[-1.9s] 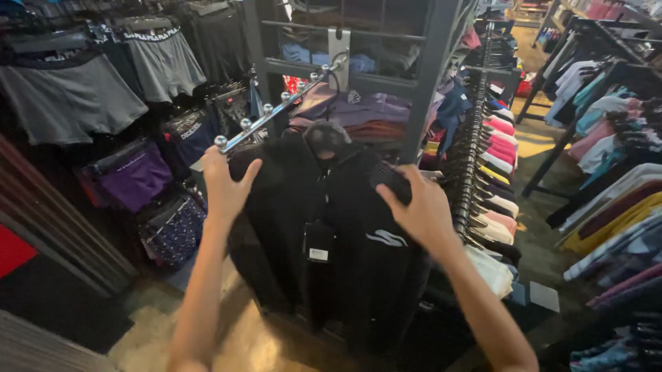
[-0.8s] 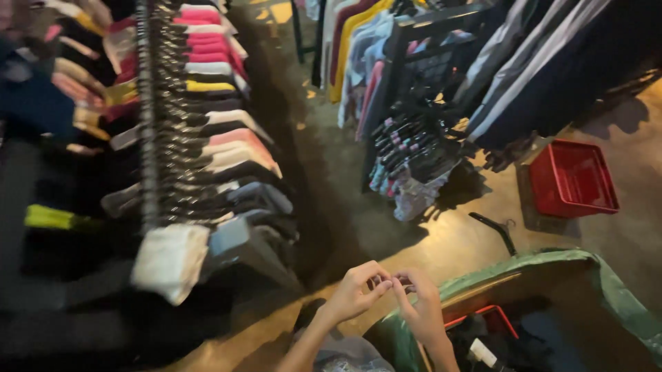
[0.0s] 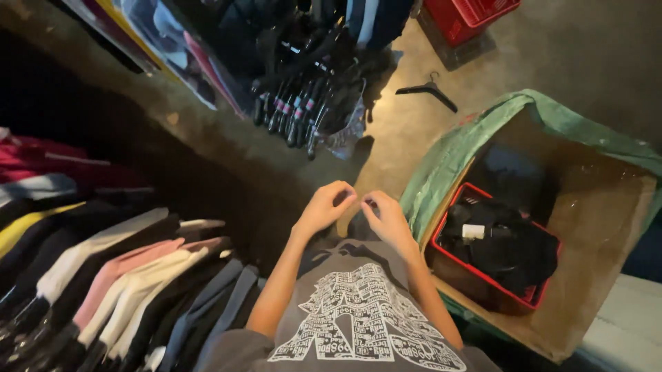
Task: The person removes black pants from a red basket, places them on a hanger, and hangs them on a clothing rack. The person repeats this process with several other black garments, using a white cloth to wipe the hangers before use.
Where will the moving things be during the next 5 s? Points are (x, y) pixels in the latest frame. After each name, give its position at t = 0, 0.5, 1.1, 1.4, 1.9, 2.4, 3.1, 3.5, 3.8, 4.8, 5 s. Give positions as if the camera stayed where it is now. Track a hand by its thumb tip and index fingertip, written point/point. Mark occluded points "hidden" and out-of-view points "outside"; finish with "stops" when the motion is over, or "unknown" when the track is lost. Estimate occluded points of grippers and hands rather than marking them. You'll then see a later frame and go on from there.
black plastic hanger: hidden hidden (327, 143) (331, 170) outside outside outside (202, 368) (280, 266) (247, 257) (235, 267)
folded white cloth: (138, 321) (138, 321) (138, 321) (138, 321) (138, 321) (138, 321) (331, 362) (346, 346) (305, 249) (303, 254) (343, 295)
left hand: (354, 197)/(351, 194) (312, 130)/(296, 112) (298, 151)/(292, 143) (319, 220)/(305, 213) outside/(290, 367) outside outside outside/(212, 354) (268, 340)/(263, 315) (238, 263)/(262, 257) (207, 266)/(238, 266)
right hand: (363, 204)/(364, 199) (372, 165)/(374, 161) (371, 160)/(373, 157) (350, 167)/(340, 158) outside outside outside outside (281, 329)/(260, 335) (306, 331)/(268, 326) (346, 362)/(309, 359)

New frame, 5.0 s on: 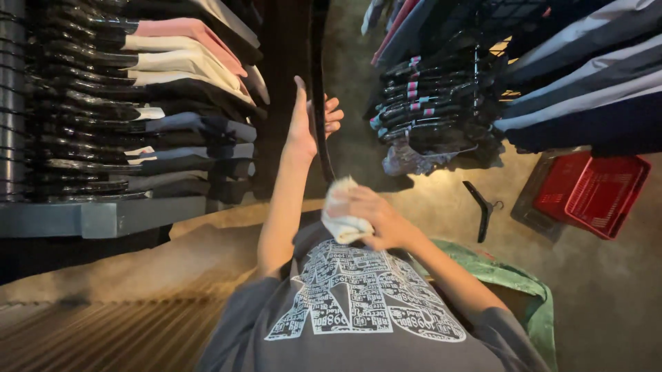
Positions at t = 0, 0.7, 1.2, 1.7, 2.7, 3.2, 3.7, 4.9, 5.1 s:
black plastic hanger: (318, 101) (329, 106) (357, 117) (371, 171) (320, 137) (249, 240) (247, 281) (414, 210) (431, 230)
folded white cloth: (345, 212) (340, 154) (359, 156) (373, 61) (371, 116) (293, 138) (196, 184) hidden hidden
left hand: (298, 78)/(323, 101) (311, 112)/(354, 121) (349, 127)/(367, 132) (368, 164)/(373, 176) (308, 135)/(314, 130) (244, 240)/(266, 241) (236, 281)/(260, 277) (415, 195)/(426, 168) (422, 220)/(429, 218)
right hand: (356, 238)/(332, 211) (352, 178)/(331, 144) (361, 170)/(359, 135) (379, 75)/(367, 37) (377, 146)/(357, 111) (295, 134)/(294, 119) (219, 219)/(197, 173) (416, 235)/(421, 242) (430, 250)/(431, 254)

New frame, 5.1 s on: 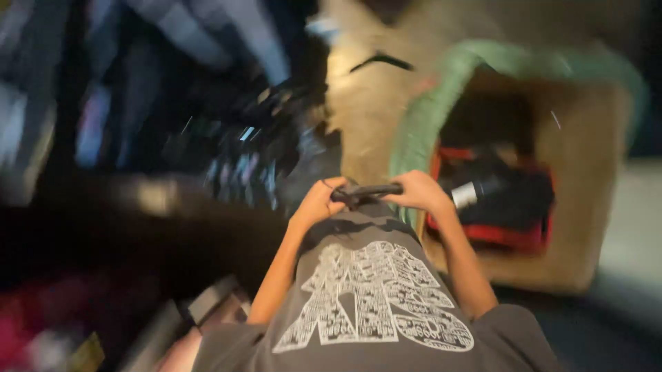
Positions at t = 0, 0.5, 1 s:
black plastic hanger: (362, 192) (490, 202) (519, 240)
black jacket with mesh shoulder panels: (496, 194) (496, 194) (523, 187)
left hand: (344, 201)/(347, 192) (490, 211)/(506, 189) (509, 197)/(511, 193)
right hand: (381, 201)/(390, 195) (469, 214)/(473, 218) (509, 238)/(503, 245)

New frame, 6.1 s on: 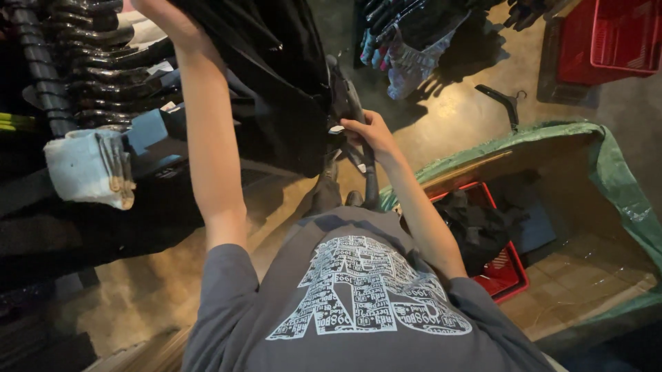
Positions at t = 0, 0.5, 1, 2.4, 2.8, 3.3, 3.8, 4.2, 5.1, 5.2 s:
black plastic hanger: (350, 109) (369, 98) (365, 104) (462, 156) (449, 149) (417, 153) hidden hidden hidden hidden
black jacket with mesh shoulder panels: (274, 77) (285, 70) (293, 81) (304, 93) (366, 79) (434, 86) (380, 122) (432, 169) (448, 152) (455, 153)
right hand: (342, 121)/(348, 124) (358, 117)/(365, 117) (355, 120)/(355, 124) (452, 165)/(450, 130) (434, 160)/(430, 123) (410, 168)/(410, 141) (413, 152)/(413, 132) (437, 161)/(436, 141) (425, 164)/(421, 146) (422, 167)/(419, 148)

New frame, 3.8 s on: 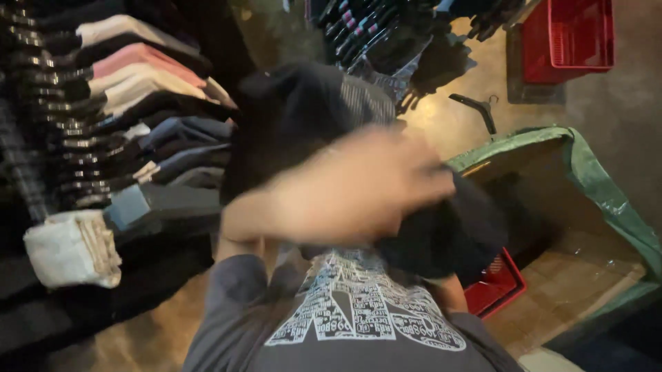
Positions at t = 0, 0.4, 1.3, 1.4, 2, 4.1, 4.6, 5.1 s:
black plastic hanger: hidden hidden hidden hidden hidden (356, 110) (365, 115) (256, 88)
black jacket with mesh shoulder panels: (331, 129) (392, 167) (399, 149) (404, 148) (436, 176) (341, 154) (321, 156) (265, 171)
left hand: (395, 208)/(457, 183) (313, 96)/(330, 93) (312, 67)/(326, 34) (302, 74)/(318, 11) (370, 119)/(376, 102) (312, 137)/(307, 121) (309, 140)/(304, 122) (212, 133)/(199, 133)
right hand: (373, 154)/(371, 135) (398, 159)/(394, 140) (386, 164)/(380, 147) (384, 166)/(378, 149) (385, 170)/(376, 153) (379, 106)/(371, 90) (348, 183)/(349, 147) (375, 245)/(380, 206)

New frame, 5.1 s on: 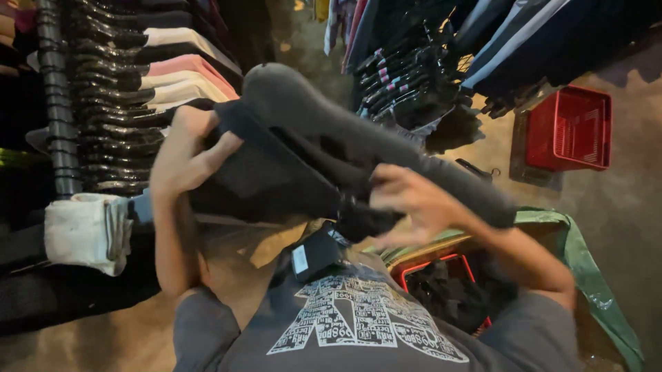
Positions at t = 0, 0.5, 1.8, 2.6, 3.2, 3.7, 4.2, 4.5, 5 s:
black plastic hanger: (284, 101) (254, 115) (225, 139) (336, 91) (380, 71) (394, 65) (394, 77) (391, 101) (309, 158)
black jacket with mesh shoulder panels: (284, 176) (284, 173) (293, 198) (288, 147) (290, 129) (357, 112) (370, 130) (367, 145) (309, 190)
left hand: (240, 136)/(226, 136) (209, 150)/(159, 152) (195, 176)/(170, 146) (219, 166)/(189, 133) (175, 65)/(168, 50) (337, 112)/(325, 96) (280, 94)/(266, 66) (287, 134)/(279, 122) (232, 208)/(224, 203)
right hand: (383, 255)/(389, 218) (419, 192)/(417, 171) (462, 199)/(449, 177) (339, 124)/(339, 98) (389, 112)/(392, 85) (393, 84)/(395, 54) (398, 99)/(413, 84) (402, 126)/(400, 97) (384, 175)/(377, 156)

